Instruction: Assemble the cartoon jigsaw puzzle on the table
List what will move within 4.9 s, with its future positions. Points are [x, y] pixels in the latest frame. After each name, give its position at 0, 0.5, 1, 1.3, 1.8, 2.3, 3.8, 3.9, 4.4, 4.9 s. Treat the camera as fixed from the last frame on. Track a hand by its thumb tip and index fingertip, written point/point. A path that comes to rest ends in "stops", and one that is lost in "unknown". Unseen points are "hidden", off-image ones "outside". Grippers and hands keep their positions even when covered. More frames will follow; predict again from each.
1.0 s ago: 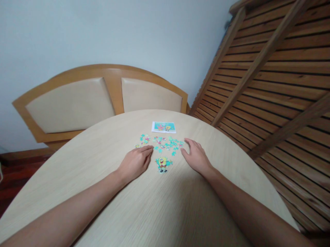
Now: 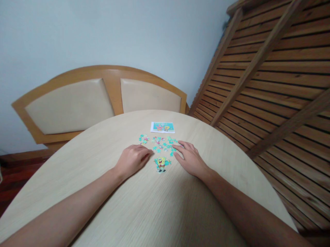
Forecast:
left hand: [150, 154]/[153, 154] [152, 156]/[152, 156] [153, 155]/[155, 154] [158, 171]/[166, 166] [149, 151]/[150, 144] [149, 152]/[150, 151] [158, 173]/[166, 167] [158, 174]/[166, 169] [158, 177]/[164, 172] [159, 178]/[165, 174]
right hand: [176, 153]/[172, 146] [175, 152]/[173, 145] [170, 157]/[167, 150] [166, 163]/[161, 151] [165, 167]/[161, 158] [166, 167]/[161, 157] [167, 164]/[165, 152] [170, 162]/[165, 151] [177, 152]/[175, 143] [178, 151]/[181, 140]

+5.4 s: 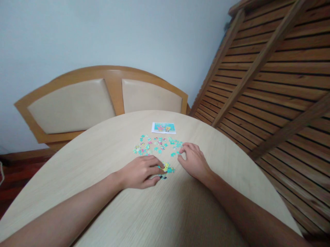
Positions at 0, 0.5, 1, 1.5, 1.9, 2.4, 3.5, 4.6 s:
teal puzzle piece: [181, 152] [177, 160] [176, 162] [175, 165] [174, 166] [175, 166] [174, 166] hidden
pink and teal puzzle piece: hidden hidden hidden hidden hidden hidden [163, 147] [159, 153]
left hand: [159, 179]/[166, 175] [159, 178]/[167, 175] [158, 177]/[167, 175] [158, 177]/[167, 175] [158, 176]/[168, 175] [159, 177]/[168, 175] [157, 162]/[158, 156] [156, 161]/[160, 153]
right hand: [180, 156]/[180, 155] [179, 162]/[176, 158] [179, 164]/[175, 161] [179, 168]/[174, 165] [177, 166]/[175, 167] [176, 166]/[175, 166] [174, 159]/[170, 154] [164, 162]/[160, 154]

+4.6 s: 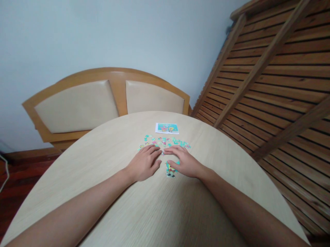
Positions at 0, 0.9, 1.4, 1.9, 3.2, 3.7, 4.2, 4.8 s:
pink and teal puzzle piece: [163, 152] [162, 163] [165, 165] stops
left hand: [160, 160]/[163, 153] [160, 163]/[166, 164] [163, 165]/[166, 162] [166, 169]/[166, 165] [165, 170]/[167, 171] [144, 148]/[147, 143] [141, 143]/[142, 141] [148, 151]/[151, 150]
right hand: [168, 161]/[164, 153] [170, 168]/[167, 155] [169, 164]/[166, 158] [170, 166]/[165, 161] [173, 155]/[170, 151] [173, 154]/[171, 148] [172, 159]/[168, 152] [171, 159]/[168, 155]

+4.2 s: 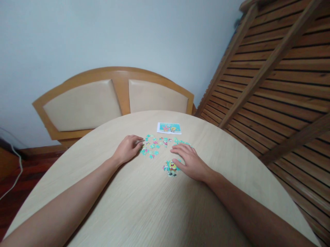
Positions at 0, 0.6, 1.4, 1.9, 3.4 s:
pink patterned puzzle piece: [161, 139] [161, 139] [161, 139] [161, 140] [163, 160]
left hand: [142, 143]/[144, 141] [150, 151]/[152, 151] [155, 155]/[157, 144] [158, 149]/[162, 140] [161, 162]/[166, 158]

